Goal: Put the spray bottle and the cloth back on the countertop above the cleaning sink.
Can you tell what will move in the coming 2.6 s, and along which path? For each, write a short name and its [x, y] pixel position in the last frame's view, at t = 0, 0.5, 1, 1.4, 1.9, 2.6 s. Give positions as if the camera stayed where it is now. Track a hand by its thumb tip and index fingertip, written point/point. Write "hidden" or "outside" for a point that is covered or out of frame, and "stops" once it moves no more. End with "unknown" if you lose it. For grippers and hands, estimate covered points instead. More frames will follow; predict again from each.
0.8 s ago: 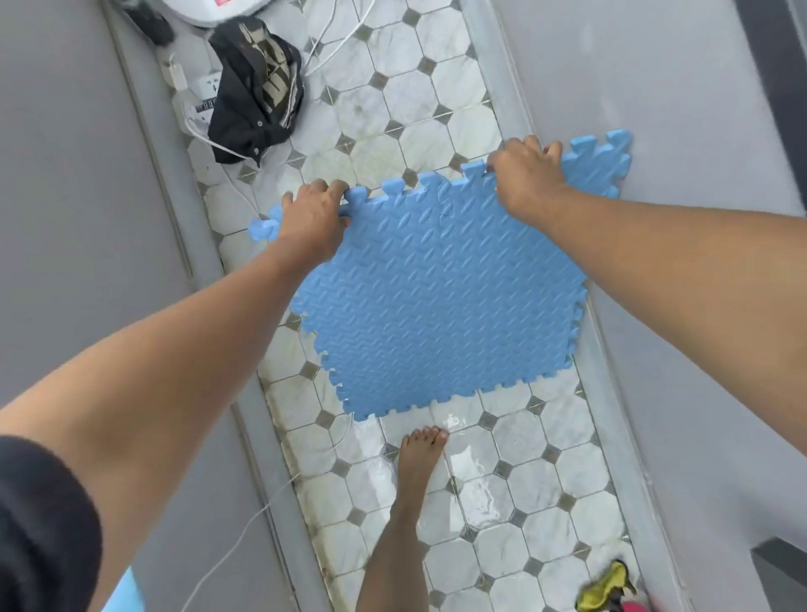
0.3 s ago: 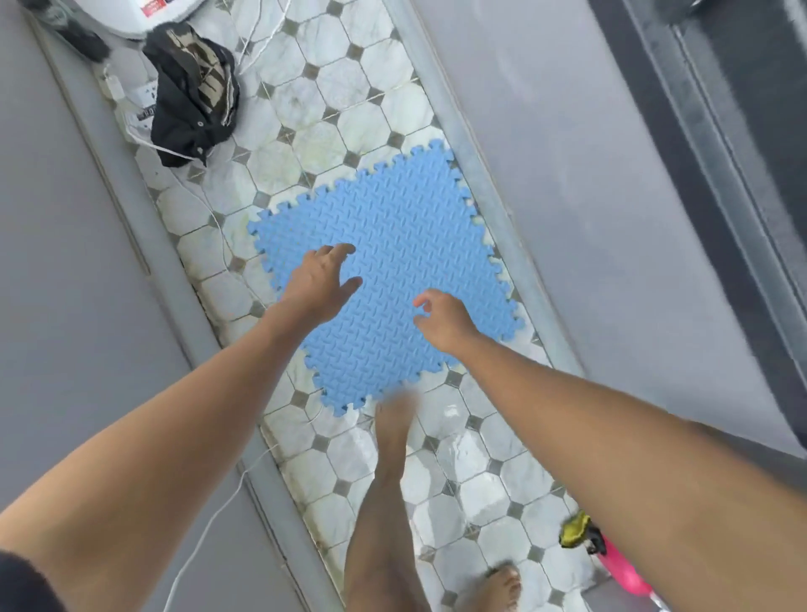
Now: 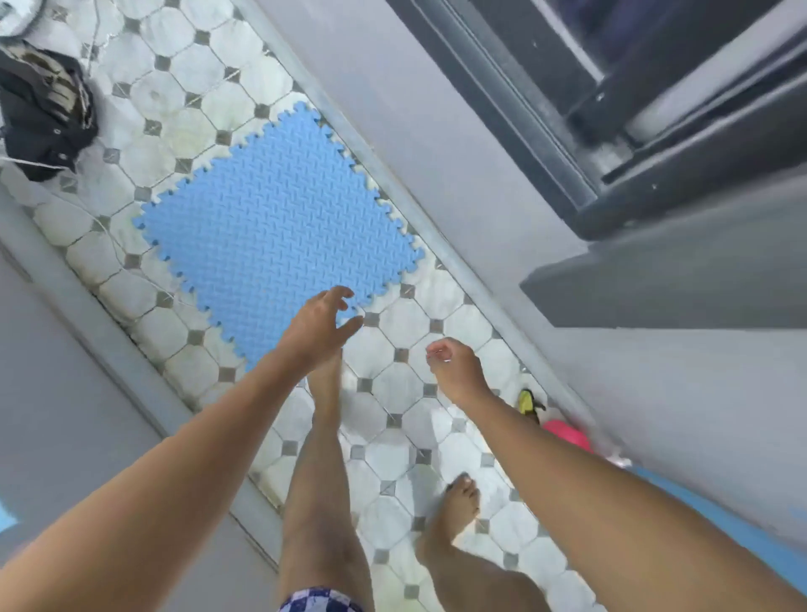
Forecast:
pink spray bottle: [571, 437] [571, 437] [565, 435] [557, 434] outside outside
black and yellow cloth: [528, 405] [528, 405] [527, 415] [523, 421] outside outside
left hand: [358, 322]/[349, 302] [538, 472]/[524, 458] [535, 432]/[517, 417] [533, 426]/[525, 422] outside unknown
right hand: [430, 359]/[428, 357] [568, 501]/[567, 504] [592, 455]/[602, 459] [585, 465]/[586, 454] outside unknown

